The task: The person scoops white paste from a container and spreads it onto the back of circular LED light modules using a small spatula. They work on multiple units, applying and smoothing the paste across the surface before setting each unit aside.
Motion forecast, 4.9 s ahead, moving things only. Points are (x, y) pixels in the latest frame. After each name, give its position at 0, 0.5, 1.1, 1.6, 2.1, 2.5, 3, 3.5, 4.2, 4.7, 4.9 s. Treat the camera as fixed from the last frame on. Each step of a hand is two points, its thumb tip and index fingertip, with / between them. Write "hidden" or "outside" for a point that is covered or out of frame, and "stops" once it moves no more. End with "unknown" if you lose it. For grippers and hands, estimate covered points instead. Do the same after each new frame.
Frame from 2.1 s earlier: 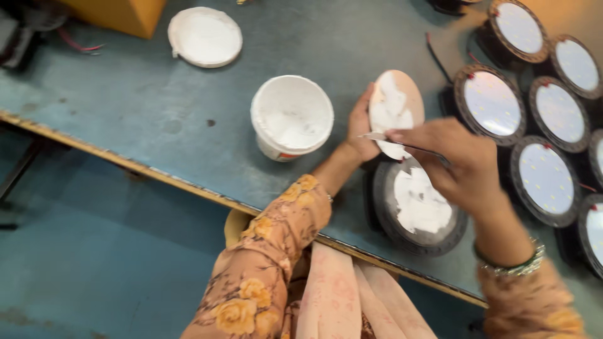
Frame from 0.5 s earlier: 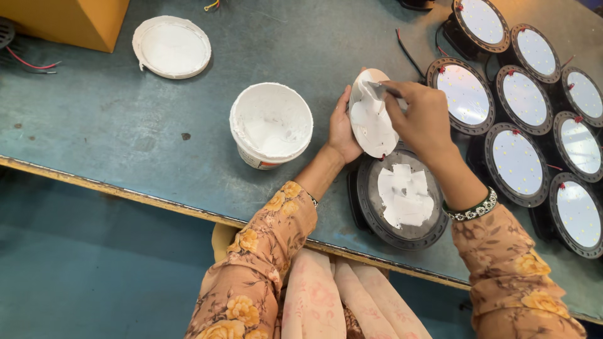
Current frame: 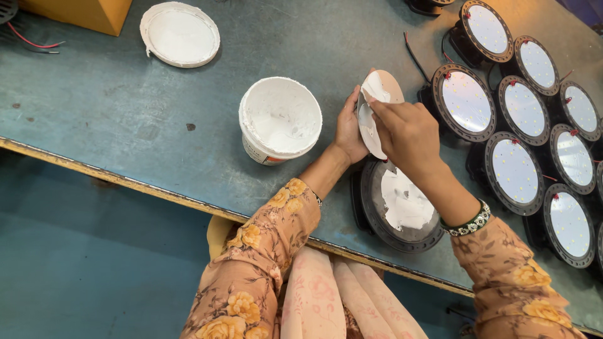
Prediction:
small flat metal spatula: (367, 104) (386, 127) (437, 114) (446, 118) (412, 109) (391, 129) (426, 114) (433, 101) (450, 92) (468, 117) (449, 108)
round white LED plate: (381, 113) (384, 115) (392, 117) (389, 115) (401, 114) (396, 114) (399, 115) (400, 118) stops
left hand: (357, 88)/(377, 71) (356, 85)/(383, 68) (362, 93)/(381, 72) (352, 98)/(375, 83) (378, 96)/(402, 89) (371, 96)/(401, 95) (375, 96)/(404, 95) (369, 89)/(400, 93) (368, 95)/(398, 97) (375, 94)/(407, 99) (374, 93)/(404, 97)
right hand: (375, 117)/(371, 103) (401, 138)/(394, 130) (442, 122)/(443, 110) (449, 126)/(454, 113) (418, 118)/(418, 106) (401, 149)/(393, 137) (434, 122)/(432, 113) (446, 121)/(441, 107) (466, 108)/(456, 101) (469, 123)/(476, 111) (449, 113)/(453, 105)

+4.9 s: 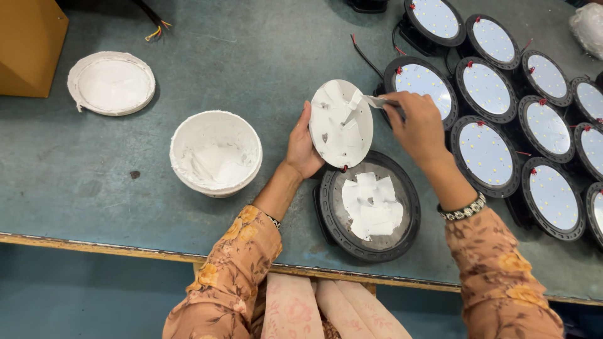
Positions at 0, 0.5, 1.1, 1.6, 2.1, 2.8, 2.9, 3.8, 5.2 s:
small flat metal spatula: (383, 103) (354, 116) (374, 109) (203, 157) (216, 163) (218, 157) (214, 162) (279, 144) (347, 91)
left hand: (306, 102)/(340, 99) (305, 102)/(339, 98) (304, 104)/(338, 100) (307, 109)/(328, 102) (307, 106)/(331, 100) (306, 112)/(321, 99) (306, 113)/(319, 98) (302, 107)/(328, 109) (304, 98)/(340, 95)
right hand: (384, 107)/(385, 99) (369, 124)/(361, 115) (377, 117)/(377, 105) (215, 150)/(201, 154) (227, 147)/(208, 160) (229, 154)/(215, 153) (229, 155)/(215, 155) (286, 139)/(281, 135) (360, 96)/(353, 86)

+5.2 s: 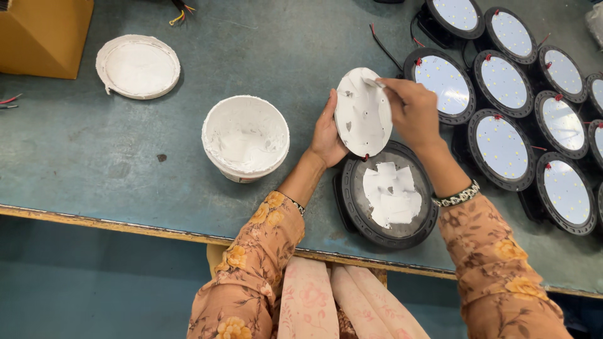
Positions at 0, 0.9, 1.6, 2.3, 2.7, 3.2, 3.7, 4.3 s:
small flat metal spatula: (376, 84) (387, 84) (373, 102) (388, 113) (388, 119) (419, 121) (379, 128) (390, 97)
left hand: (331, 90)/(366, 88) (330, 90)/(365, 86) (328, 89)/(363, 87) (324, 92)/(357, 89) (322, 94)/(356, 91) (319, 96)/(351, 92) stops
right hand: (388, 89)/(383, 79) (395, 86)/(391, 76) (380, 111)/(375, 101) (407, 126)/(395, 115) (403, 139)/(388, 128) (431, 131)/(422, 121) (395, 138)/(383, 131) (408, 103)/(397, 97)

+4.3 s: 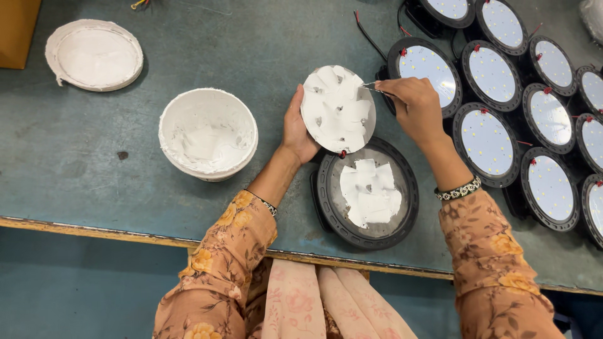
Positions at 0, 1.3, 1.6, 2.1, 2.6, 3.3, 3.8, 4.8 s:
small flat metal spatula: (373, 87) (375, 134) (364, 154) (394, 77) (398, 118) (358, 128) (356, 93) (485, 209)
round white LED plate: (338, 109) (336, 109) (336, 110) (341, 106) (340, 105) (337, 106) (337, 105) (395, 158)
left hand: (299, 86)/(331, 79) (297, 86)/(329, 78) (296, 86)/(330, 81) (301, 86)/(334, 81) (300, 83)/(332, 78) (298, 83)/(331, 78) (299, 83)/(332, 77) (371, 178)/(391, 154)
right hand: (391, 93)/(379, 86) (396, 149)/(379, 139) (387, 164)/(373, 157) (403, 80)/(398, 71) (415, 121)/(404, 116) (372, 131)/(363, 124) (367, 100)/(362, 94) (486, 214)/(493, 207)

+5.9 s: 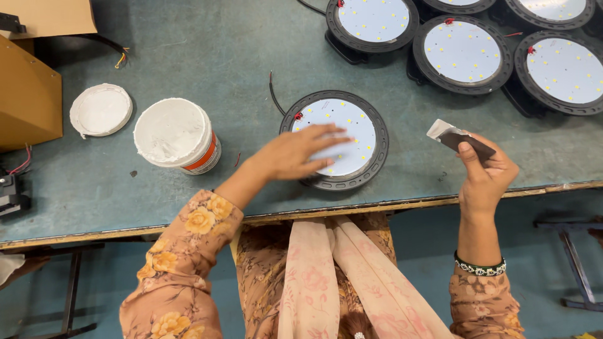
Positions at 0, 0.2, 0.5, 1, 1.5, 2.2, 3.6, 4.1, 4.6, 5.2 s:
small flat metal spatula: (460, 140) (460, 139) (469, 136) (484, 138) (501, 154) (532, 172) (387, 155) (392, 151) (393, 149) (387, 145)
round white LED plate: (334, 137) (333, 138) (336, 140) (334, 142) (314, 142) (465, 141) (476, 160) stops
round black lamp housing: (334, 140) (334, 140) (334, 140) (334, 140) (309, 142) (461, 145) (463, 168) stops
left hand: (332, 164)/(350, 138) (326, 157)/(345, 130) (326, 168)/(346, 144) (326, 162)/(348, 131) (260, 150)/(265, 141) (417, 164)/(412, 154) (278, 198)/(274, 189) (277, 198)/(271, 187) (281, 204)/(273, 190) (284, 205)/(275, 191)
right hand: (462, 143)/(468, 134) (466, 143)/(471, 134) (478, 141)/(483, 135) (495, 144)/(498, 136) (508, 165)/(508, 158) (546, 182)/(546, 174) (395, 156)/(395, 148) (400, 154)/(400, 150) (401, 153)/(400, 150) (395, 147)/(394, 143)

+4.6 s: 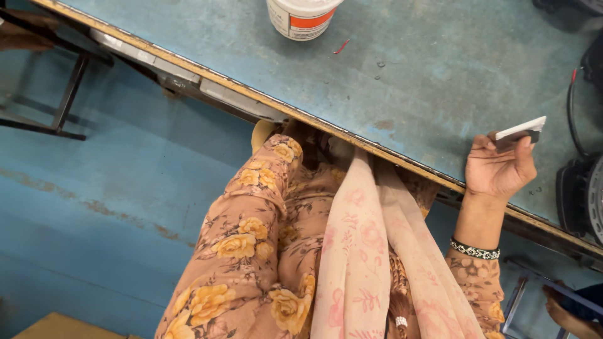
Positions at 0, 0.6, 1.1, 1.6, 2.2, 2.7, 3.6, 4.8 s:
small flat metal spatula: (519, 132) (518, 124) (500, 132) (503, 139) (501, 135) (503, 136) (502, 128) (510, 123)
left hand: (322, 118)/(322, 99) (322, 122)/(322, 102) (326, 117)/(326, 98) (325, 113)/(326, 95) (323, 110)/(323, 94) (324, 108)/(324, 93) (323, 105)/(323, 92) (392, 147)/(386, 141)
right hand: (525, 141)/(527, 138) (527, 131)/(530, 126) (510, 137)/(516, 127) (513, 146)/(520, 135) (509, 144)/(516, 134) (511, 143)/(516, 133) (511, 136)/(517, 125) (522, 131)/(529, 122)

